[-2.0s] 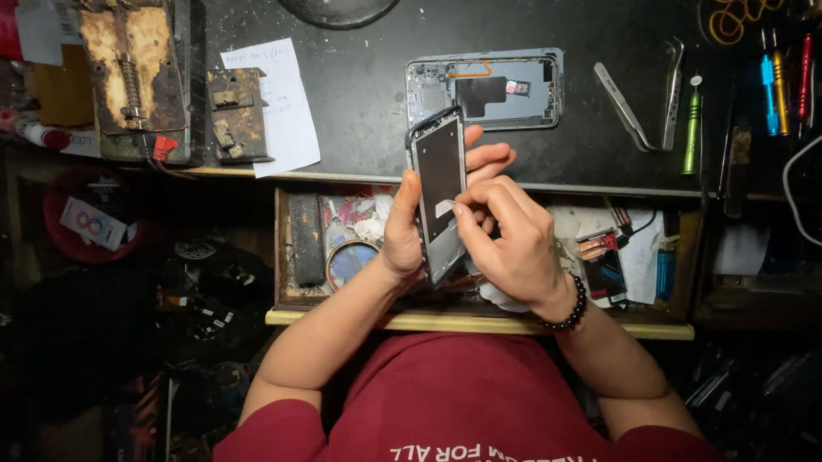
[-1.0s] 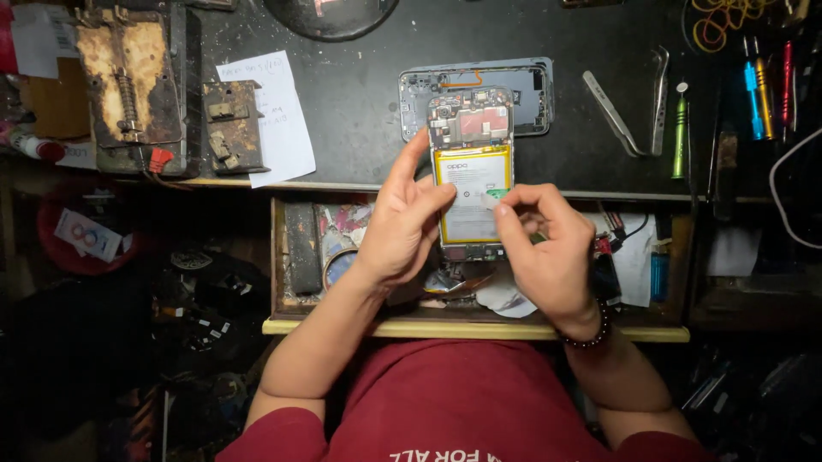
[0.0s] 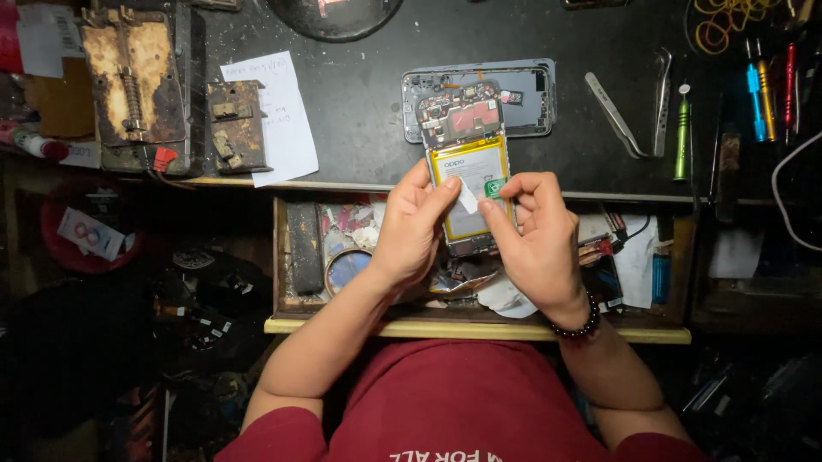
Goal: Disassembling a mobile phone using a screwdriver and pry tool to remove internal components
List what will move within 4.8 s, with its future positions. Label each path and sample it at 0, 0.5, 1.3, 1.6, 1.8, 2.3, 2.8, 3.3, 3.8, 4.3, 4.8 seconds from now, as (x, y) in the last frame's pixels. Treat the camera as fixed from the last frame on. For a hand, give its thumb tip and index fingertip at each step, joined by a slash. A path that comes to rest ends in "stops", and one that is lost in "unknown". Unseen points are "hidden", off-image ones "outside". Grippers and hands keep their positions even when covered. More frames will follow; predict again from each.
opened phone body with yellow-edged battery: (469, 169) (473, 174) (472, 182) (464, 186) (466, 187) (463, 183) (455, 174) (451, 188) (448, 188) (457, 189) (465, 196)
left hand: (461, 177)/(465, 156) (468, 188)/(466, 153) (464, 193)/(462, 147) (465, 205)/(453, 143) (467, 218)/(456, 148) (465, 215)/(459, 155) (449, 191)/(449, 147) (403, 166)/(477, 160) (400, 157)/(482, 167) (421, 175)/(472, 161) (428, 191)/(487, 182)
right hand: (487, 199)/(504, 191) (498, 189)/(511, 160) (501, 180)/(519, 150) (472, 213)/(487, 179) (475, 218)/(473, 191) (477, 215)/(484, 193) (475, 199)/(487, 177) (477, 195)/(490, 209) (496, 190)/(495, 221) (488, 196)/(496, 189) (492, 191)/(498, 201)

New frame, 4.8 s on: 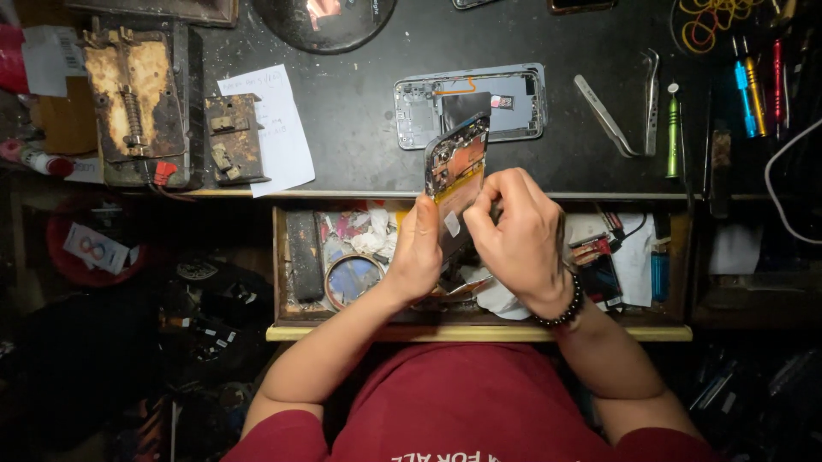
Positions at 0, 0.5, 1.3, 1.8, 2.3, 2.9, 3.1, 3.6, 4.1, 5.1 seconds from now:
opened phone body with yellow-edged battery: (457, 199) (423, 180) (431, 184) (421, 179) (472, 204) (475, 216) (473, 217) (472, 209) (465, 197) (470, 217)
left hand: (421, 196)/(479, 184) (378, 183)/(451, 161) (376, 175)/(460, 164) (368, 173)/(450, 154) (353, 180)/(464, 163) (468, 220)/(488, 200) (464, 220)/(492, 190) (453, 200)/(471, 199) (467, 220)/(463, 222) (485, 226)/(481, 225)
right hand: (483, 193)/(489, 203) (456, 206)/(472, 183) (478, 202)/(472, 204) (464, 206)/(471, 191) (536, 181)/(522, 181) (477, 173)/(495, 119) (474, 184)/(491, 151) (460, 221)/(472, 193) (477, 226)/(485, 230) (470, 251)/(485, 233)

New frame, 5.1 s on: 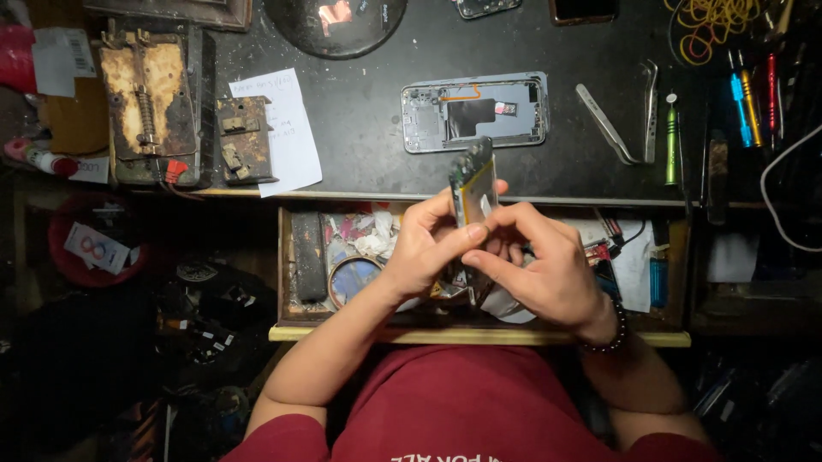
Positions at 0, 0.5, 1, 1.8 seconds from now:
opened phone body with yellow-edged battery: (477, 218) (487, 237) (501, 257) (466, 257)
left hand: (492, 226)/(487, 225) (502, 256)/(485, 258) (506, 275)/(485, 273) (462, 253)/(482, 231)
right hand: (475, 251)/(490, 234) (484, 267)/(485, 272) (493, 293)/(516, 292) (462, 265)/(482, 286)

